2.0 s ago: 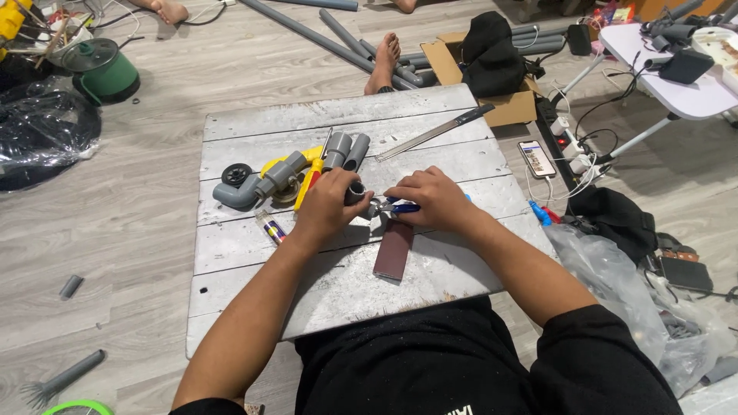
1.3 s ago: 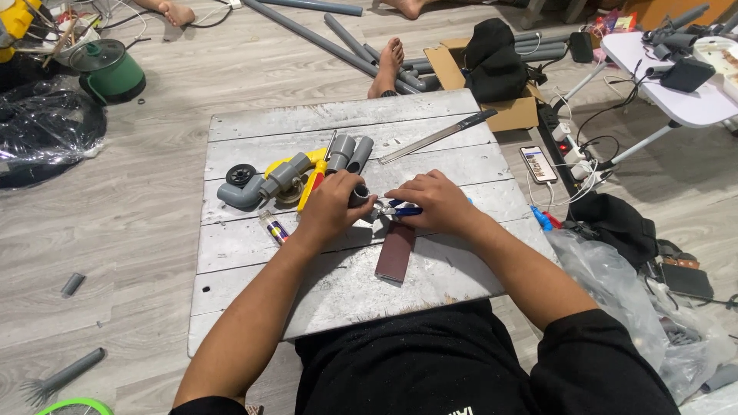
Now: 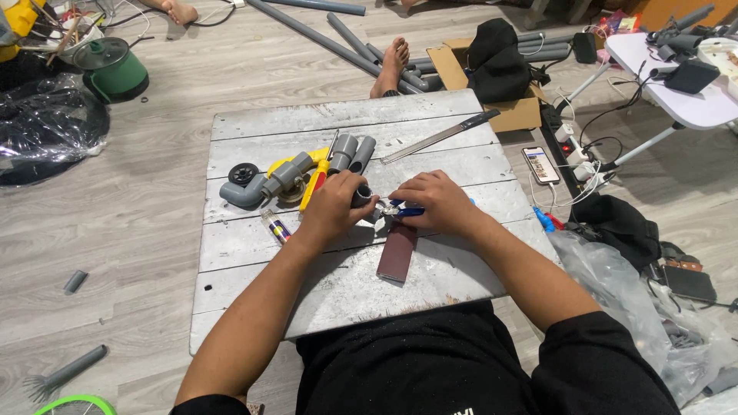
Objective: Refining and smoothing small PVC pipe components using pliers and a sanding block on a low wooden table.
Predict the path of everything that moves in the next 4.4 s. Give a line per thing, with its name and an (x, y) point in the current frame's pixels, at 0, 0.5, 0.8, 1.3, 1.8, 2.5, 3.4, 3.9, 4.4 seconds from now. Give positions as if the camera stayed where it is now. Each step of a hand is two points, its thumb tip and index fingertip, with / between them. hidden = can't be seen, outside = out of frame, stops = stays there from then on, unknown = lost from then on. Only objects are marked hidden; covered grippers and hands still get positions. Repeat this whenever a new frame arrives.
left hand: (373, 201)/(363, 182) (371, 202)/(363, 182) (372, 203)/(365, 182) (372, 203)/(366, 184) (372, 201)/(361, 185) (368, 183)/(351, 176) (369, 182)/(350, 175) (366, 176)/(348, 170) (373, 181)/(352, 172)

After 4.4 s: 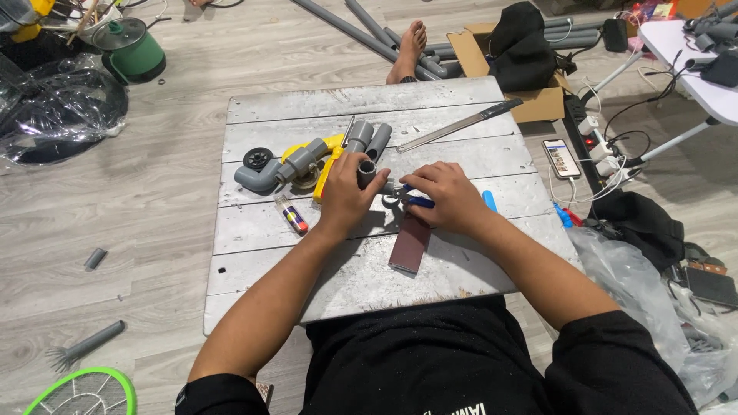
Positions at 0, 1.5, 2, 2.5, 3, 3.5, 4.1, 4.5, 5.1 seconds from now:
blue-handled pliers: (413, 197) (416, 194) (416, 192) (412, 194) (416, 195) (423, 196) stops
left hand: (389, 169)/(367, 159) (389, 171)/(370, 160) (390, 174)/(373, 161) (389, 173)/(371, 161) (391, 174)/(372, 158) (391, 175)/(374, 161) (393, 176)/(379, 163) (393, 176)/(380, 163) (399, 181)/(383, 166)
right hand: (408, 208)/(404, 181) (408, 207)/(407, 182) (404, 203)/(404, 176) (404, 204)/(412, 184) (407, 206)/(409, 189) (411, 206)/(402, 195) (417, 201)/(402, 198) (419, 201)/(402, 199) (413, 210)/(411, 190)

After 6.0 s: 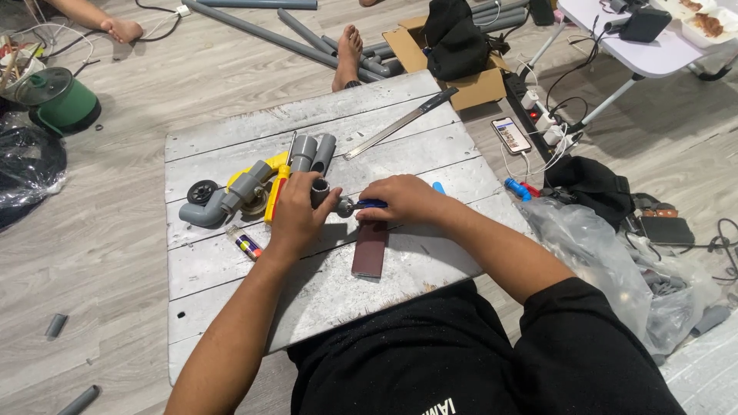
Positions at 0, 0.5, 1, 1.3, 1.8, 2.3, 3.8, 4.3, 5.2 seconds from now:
blue-handled pliers: (369, 204) (368, 206) (367, 206) (366, 206) (406, 214) (406, 222) (379, 192) stops
gray PVC elbow fitting: (323, 194) (325, 194) (332, 197) (332, 198) (299, 181) (301, 182) (323, 191) (336, 196) (333, 197)
left hand: (338, 190)/(319, 175) (339, 191)/(322, 176) (339, 195)/(330, 179) (336, 197)/(330, 180) (314, 175)/(294, 167) (318, 178)/(299, 169) (337, 190)/(321, 175) (345, 203)/(336, 184) (340, 203)/(333, 184)
right hand: (356, 216)/(360, 200) (357, 216)/(360, 204) (358, 211)/(359, 206) (357, 214)/(358, 206) (414, 227)/(388, 237) (408, 243)/(389, 248) (369, 208)/(360, 198) (367, 208)/(358, 189) (368, 209)/(362, 188)

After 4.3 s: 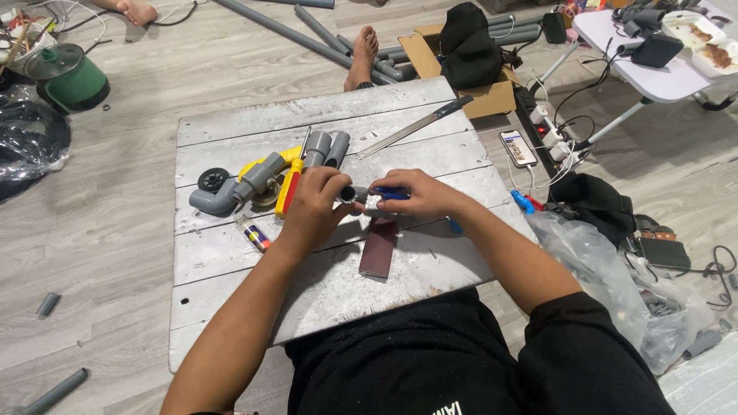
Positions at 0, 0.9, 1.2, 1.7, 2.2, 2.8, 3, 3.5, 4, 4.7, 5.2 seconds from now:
gray PVC elbow fitting: (349, 194) (346, 195) (345, 194) (350, 198) (345, 195) (343, 196) (339, 191) (325, 188) stops
left hand: (356, 202)/(351, 182) (351, 201)/(347, 182) (351, 200)/(346, 180) (358, 207)/(351, 184) (352, 204)/(345, 183) (355, 211)/(345, 184) (350, 200)/(339, 180) (344, 200)/(323, 176) stops
right hand: (378, 208)/(370, 189) (380, 209)/(373, 188) (382, 206)/(377, 190) (375, 214)/(368, 190) (377, 212)/(370, 188) (378, 211)/(371, 193) (380, 211)/(372, 192) (384, 198)/(388, 179) (375, 199)/(375, 180) (374, 208)/(375, 184) (375, 211)/(372, 187)

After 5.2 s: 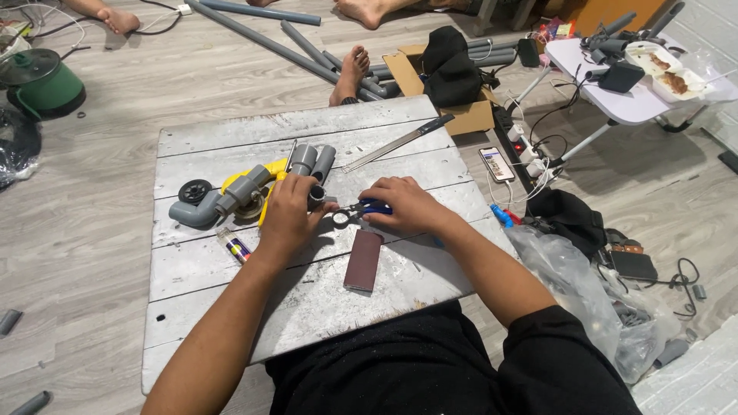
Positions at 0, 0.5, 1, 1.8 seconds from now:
right hand: (363, 219)/(360, 196) (366, 224)/(360, 204) (360, 228)/(355, 205) (363, 233)/(353, 214)

